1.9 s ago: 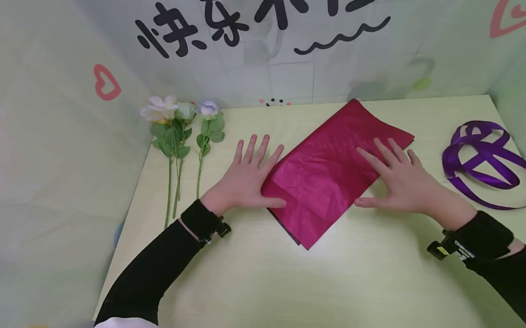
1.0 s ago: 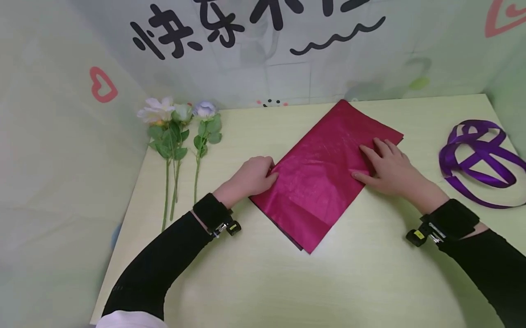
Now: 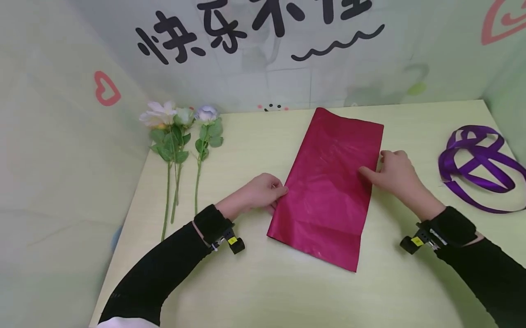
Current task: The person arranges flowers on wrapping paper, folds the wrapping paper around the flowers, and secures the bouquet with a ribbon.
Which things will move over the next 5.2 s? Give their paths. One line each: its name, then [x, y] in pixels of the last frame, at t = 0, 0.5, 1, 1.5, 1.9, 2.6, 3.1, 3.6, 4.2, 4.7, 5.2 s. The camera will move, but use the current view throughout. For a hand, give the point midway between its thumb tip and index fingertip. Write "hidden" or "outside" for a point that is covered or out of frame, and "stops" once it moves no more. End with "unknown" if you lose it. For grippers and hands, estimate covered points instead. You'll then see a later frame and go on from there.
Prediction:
magenta and plum wrapping paper: [330, 186] [333, 190] [336, 192] [329, 191] [330, 188] [325, 187] [303, 183] [303, 198] [310, 205] [313, 217] [317, 222]
left hand: [282, 197] [286, 209] [287, 216] [287, 203] [294, 172] [300, 188] [243, 174] [238, 163] [268, 185] [267, 200] [267, 202]
right hand: [361, 170] [354, 175] [350, 161] [328, 160] [309, 181] [321, 173] [338, 182] [345, 204] [339, 190] [350, 203] [348, 207]

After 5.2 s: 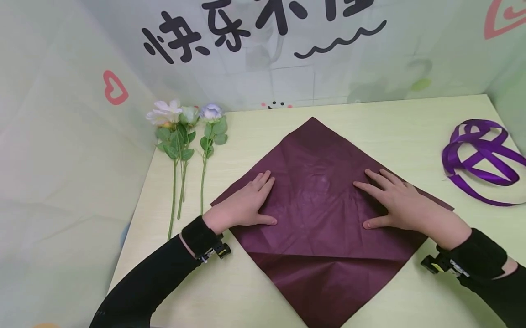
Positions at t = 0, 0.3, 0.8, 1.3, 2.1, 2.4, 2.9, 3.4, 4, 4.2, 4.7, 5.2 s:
lavender rose: [207, 150] [207, 150] [207, 150] [207, 150] [207, 150] [207, 150] [207, 150] [207, 151] [226, 132] [257, 134] [313, 149] [322, 149]

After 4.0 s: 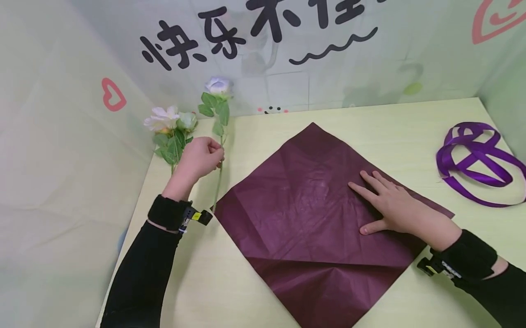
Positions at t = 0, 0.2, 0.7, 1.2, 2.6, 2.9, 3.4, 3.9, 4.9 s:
lavender rose: [223, 137] [253, 138] [309, 153] [317, 152] [321, 156] stops
left hand: [219, 154] [250, 154] [303, 164] [309, 169] [316, 177] [309, 173] [226, 151] [189, 166] [184, 168]

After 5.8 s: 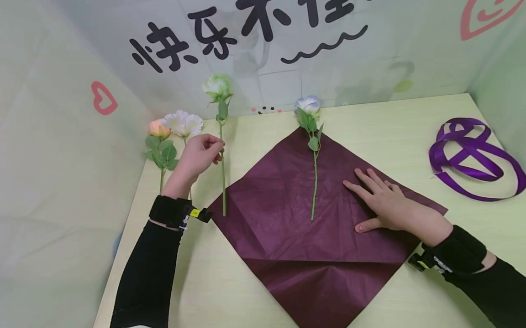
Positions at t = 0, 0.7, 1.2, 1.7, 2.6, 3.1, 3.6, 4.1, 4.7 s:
pale green rose: [222, 139] [292, 147] [298, 153] stops
peach rose: [163, 178] [163, 178] [163, 178] [163, 178] [163, 178] [163, 178] [163, 178] [165, 174] [179, 160]
left hand: [223, 145] [288, 152] [294, 153] [300, 164] [294, 161] [220, 149] [163, 169] [161, 173] [176, 160]

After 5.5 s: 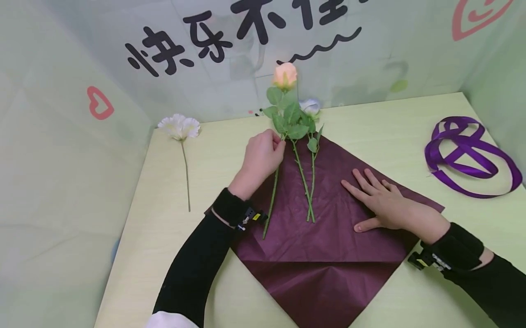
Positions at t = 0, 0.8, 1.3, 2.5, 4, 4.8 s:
peach rose: [281, 143] [323, 160] stops
white flower with thin stem: [184, 154] [184, 154] [184, 154] [184, 154] [185, 154] [232, 134]
left hand: [277, 143] [320, 154] [322, 160] [316, 172] [186, 169] [234, 157]

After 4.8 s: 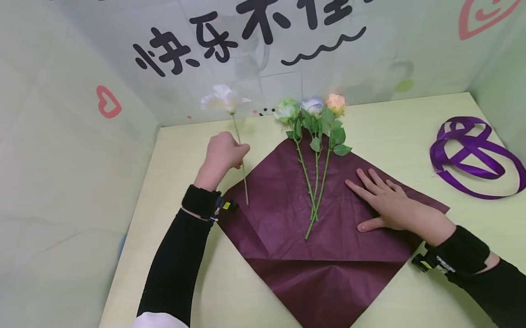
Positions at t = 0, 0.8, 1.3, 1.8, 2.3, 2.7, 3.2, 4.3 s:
white flower with thin stem: [237, 133] [315, 132] [314, 131] [313, 132] [311, 135] stops
left hand: [238, 156] [309, 151] [307, 148] [304, 148] [302, 153] [290, 165] [275, 193] [268, 241]

